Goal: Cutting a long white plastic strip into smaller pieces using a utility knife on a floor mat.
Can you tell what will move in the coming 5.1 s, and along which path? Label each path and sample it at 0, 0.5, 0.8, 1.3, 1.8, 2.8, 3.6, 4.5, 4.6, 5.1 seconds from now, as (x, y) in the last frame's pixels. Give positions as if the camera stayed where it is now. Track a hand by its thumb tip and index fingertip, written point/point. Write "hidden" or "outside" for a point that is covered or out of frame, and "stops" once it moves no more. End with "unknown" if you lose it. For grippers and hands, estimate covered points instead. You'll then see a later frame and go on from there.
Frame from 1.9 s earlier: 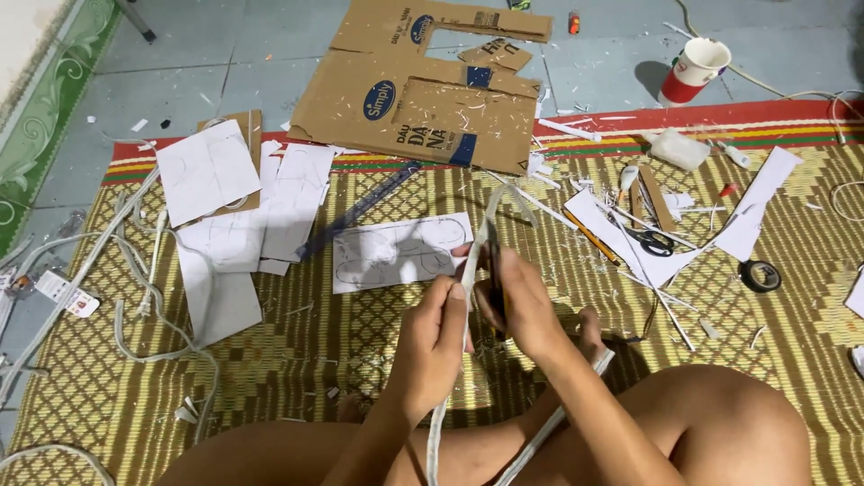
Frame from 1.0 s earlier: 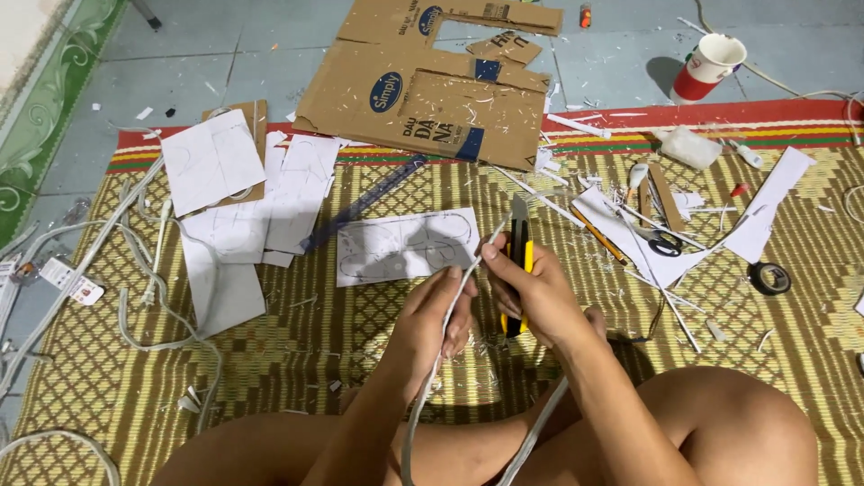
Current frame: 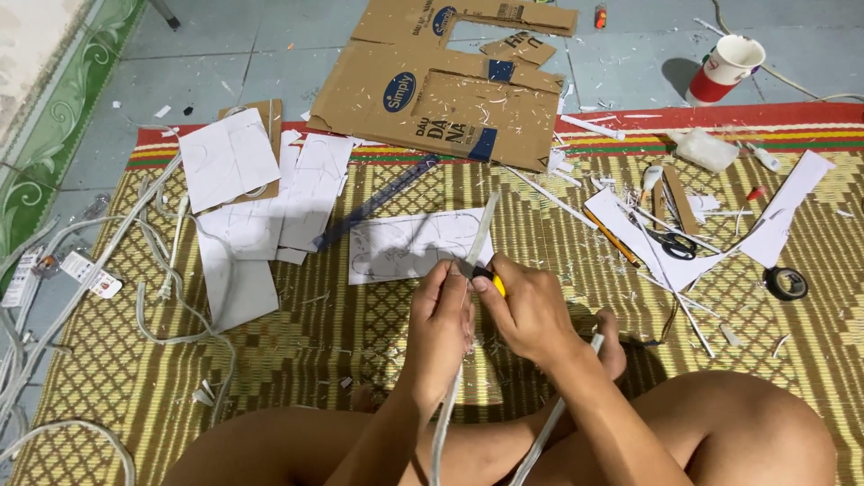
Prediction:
long white plastic strip: (459, 354) (478, 360) (466, 349) (462, 357) (479, 364) (462, 357) (471, 359) stops
yellow and black utility knife: (493, 281) (553, 273) (500, 283) (487, 288) (490, 287) (486, 283) (496, 286) stops
left hand: (452, 271)/(476, 289) (462, 287)/(479, 314) (463, 278)/(481, 284) (452, 268)/(472, 292) (459, 286)/(477, 301) (457, 271)/(481, 290) (463, 282)/(483, 297) (465, 273)/(484, 298) (462, 267)/(478, 294) (458, 271)/(477, 301)
right hand: (484, 282)/(490, 288) (566, 244)/(548, 282) (490, 278)/(488, 297) (477, 285)/(479, 291) (482, 286)/(484, 284) (474, 282)/(477, 291) (483, 286)/(492, 286) (492, 281)/(487, 296) (485, 285)/(482, 298) (484, 286)/(480, 293)

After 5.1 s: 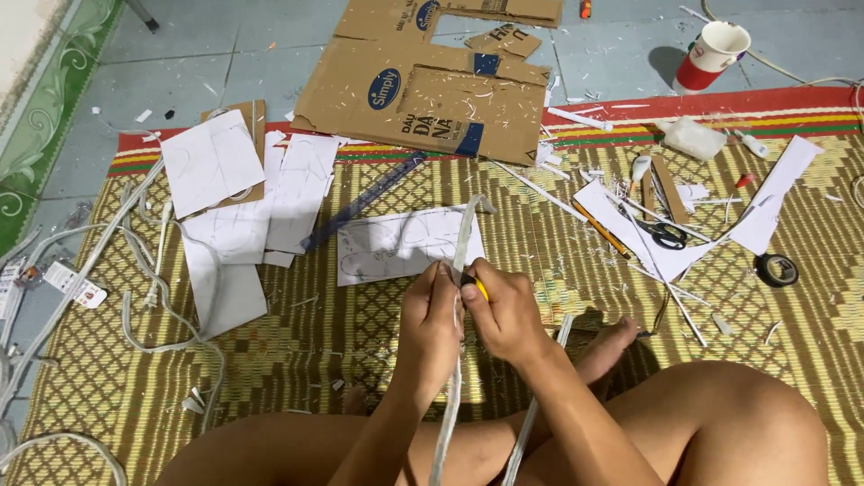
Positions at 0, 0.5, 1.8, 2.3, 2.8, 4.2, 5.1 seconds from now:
long white plastic strip: (458, 354) (466, 366) (455, 348) (465, 352) (475, 359) (477, 356) (482, 357)
yellow and black utility knife: (479, 286) (478, 285) (473, 278) (487, 284) (532, 250) (481, 282) (484, 281)
left hand: (442, 272)/(462, 302) (443, 288)/(462, 316) (439, 256)/(454, 290) (456, 271)/(475, 304) (466, 295)/(479, 331) (460, 275)/(479, 305) (465, 272)/(479, 302)
right hand: (469, 285)/(467, 293) (468, 283)/(466, 278) (478, 277)/(475, 314) (483, 286)/(475, 282) (548, 236)/(518, 259) (479, 285)/(466, 285) (492, 285)/(473, 301)

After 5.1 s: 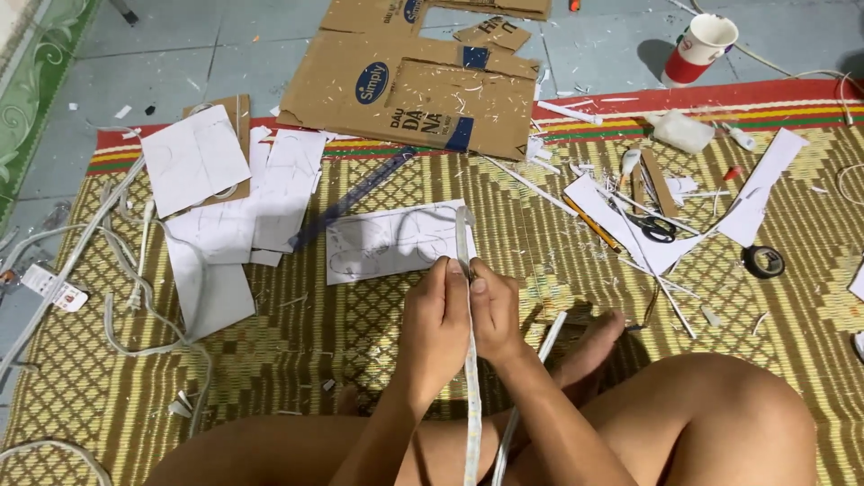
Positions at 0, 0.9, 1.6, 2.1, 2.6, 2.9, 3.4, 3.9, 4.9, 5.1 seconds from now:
long white plastic strip: (471, 354) (441, 354) (449, 348) (436, 357) (437, 356) (451, 349) (453, 356) (447, 357) (438, 348) (442, 344)
yellow and black utility knife: (474, 277) (487, 326) (499, 303) (470, 310) (479, 291) (497, 306) (479, 306) (475, 313) (472, 321) (486, 305)
left hand: (454, 269)/(468, 299) (406, 234)/(411, 260) (432, 281)/(449, 293) (431, 277)/(454, 298) (419, 273)/(448, 298) (445, 275)/(467, 313) (447, 293)/(466, 298) (442, 294)/(458, 305) (424, 290)/(439, 307) (437, 293)/(463, 304)
right hand: (482, 280)/(462, 296) (476, 308)/(445, 333) (475, 296)/(456, 296) (457, 307)/(469, 318) (489, 294)/(482, 323) (465, 293)/(462, 298) (465, 301)/(468, 325) (462, 308)/(478, 329) (457, 321)/(472, 336) (472, 300)/(479, 326)

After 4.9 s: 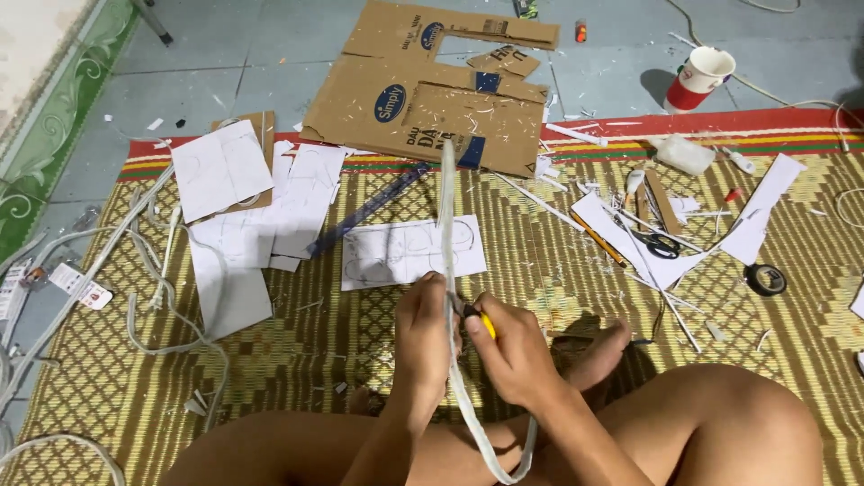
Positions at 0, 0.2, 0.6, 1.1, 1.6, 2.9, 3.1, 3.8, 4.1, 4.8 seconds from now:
long white plastic strip: (451, 344) (456, 339) (463, 334) (461, 305) (458, 302) (460, 292) (462, 296) (492, 295) (501, 292) (483, 293)
yellow and black utility knife: (483, 321) (497, 306) (490, 318) (483, 318) (488, 311) (476, 310) (480, 312) (539, 259) (586, 191) (542, 258)
left hand: (439, 289)/(453, 305) (453, 290)/(477, 301) (456, 295)/(469, 277) (450, 296)/(473, 287) (443, 289)/(461, 285) (442, 291)/(460, 280) (441, 300)/(463, 290) (480, 311)/(506, 315) (491, 328)/(509, 326) (493, 320)/(486, 282)
right hand: (470, 320)/(483, 336) (484, 301)/(490, 326) (479, 316)/(486, 334) (470, 316)/(486, 328) (474, 303)/(480, 325) (465, 308)/(474, 327) (466, 311)/(472, 315) (508, 245)/(505, 257) (540, 181)/(551, 201) (505, 254)/(516, 269)

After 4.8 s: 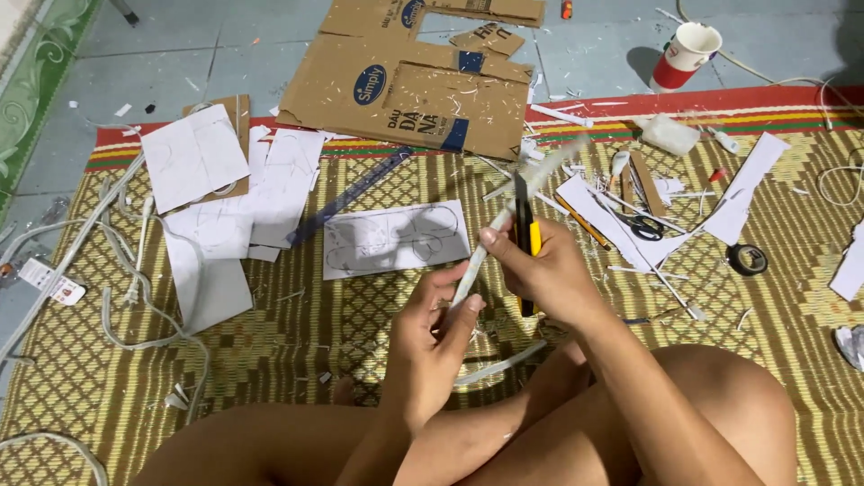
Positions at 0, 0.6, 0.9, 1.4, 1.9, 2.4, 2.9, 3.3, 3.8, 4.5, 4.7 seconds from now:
long white plastic strip: (467, 281) (457, 274) (468, 281) (442, 311) (435, 337) (447, 331) (442, 338) (434, 348) (430, 352) (447, 345) (444, 345)
yellow and black utility knife: (527, 243) (513, 251) (509, 260) (488, 288) (464, 281) (476, 260) (461, 283) (460, 286) (504, 245) (458, 276) (459, 288)
left hand: (478, 308)/(470, 269) (435, 258)/(424, 281) (434, 229)/(422, 211) (436, 286)/(452, 268) (425, 278)/(440, 266) (447, 302)/(456, 290) (429, 273)/(452, 280) (422, 269)/(440, 296) (415, 280)/(442, 309) (427, 266)/(448, 291) (419, 261)/(440, 293)
right hand: (489, 239)/(500, 255) (480, 284)/(475, 268) (469, 268)/(470, 266) (447, 284)/(444, 290) (460, 284)/(466, 313) (472, 262)/(469, 290) (453, 282)/(460, 306) (452, 287)/(462, 296) (506, 242)/(501, 273) (467, 273)/(458, 301) (455, 286)/(455, 303)

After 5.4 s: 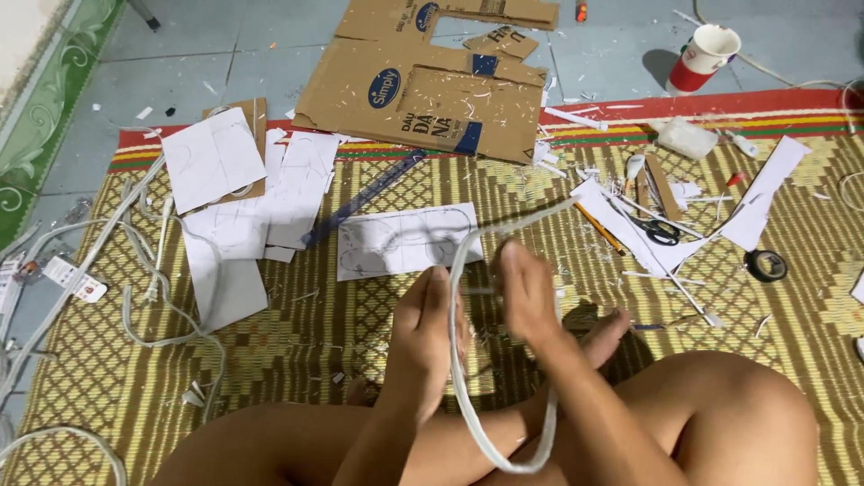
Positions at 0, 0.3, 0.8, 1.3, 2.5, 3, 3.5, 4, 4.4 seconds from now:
long white plastic strip: (454, 354) (459, 351) (454, 351) (480, 355) (464, 350) (466, 351) (452, 361) (460, 353) (479, 339)
yellow and black utility knife: (510, 259) (474, 294) (475, 289) (528, 242) (476, 289) (473, 289) (523, 277) (531, 285) (534, 254)
left hand: (437, 277)/(461, 309) (443, 274)/(457, 294) (439, 274)/(457, 298) (459, 293)/(481, 330) (449, 273)/(468, 298) (442, 279)/(466, 304) (465, 279)/(469, 302) (463, 310)/(478, 322) (478, 307)/(484, 318)
right hand: (512, 253)/(500, 284) (464, 294)/(474, 308) (465, 291)/(472, 294) (533, 240)/(519, 271) (469, 290)/(470, 305) (467, 289)/(460, 292) (542, 233)/(520, 271) (494, 276)/(484, 254) (498, 286)/(498, 266)

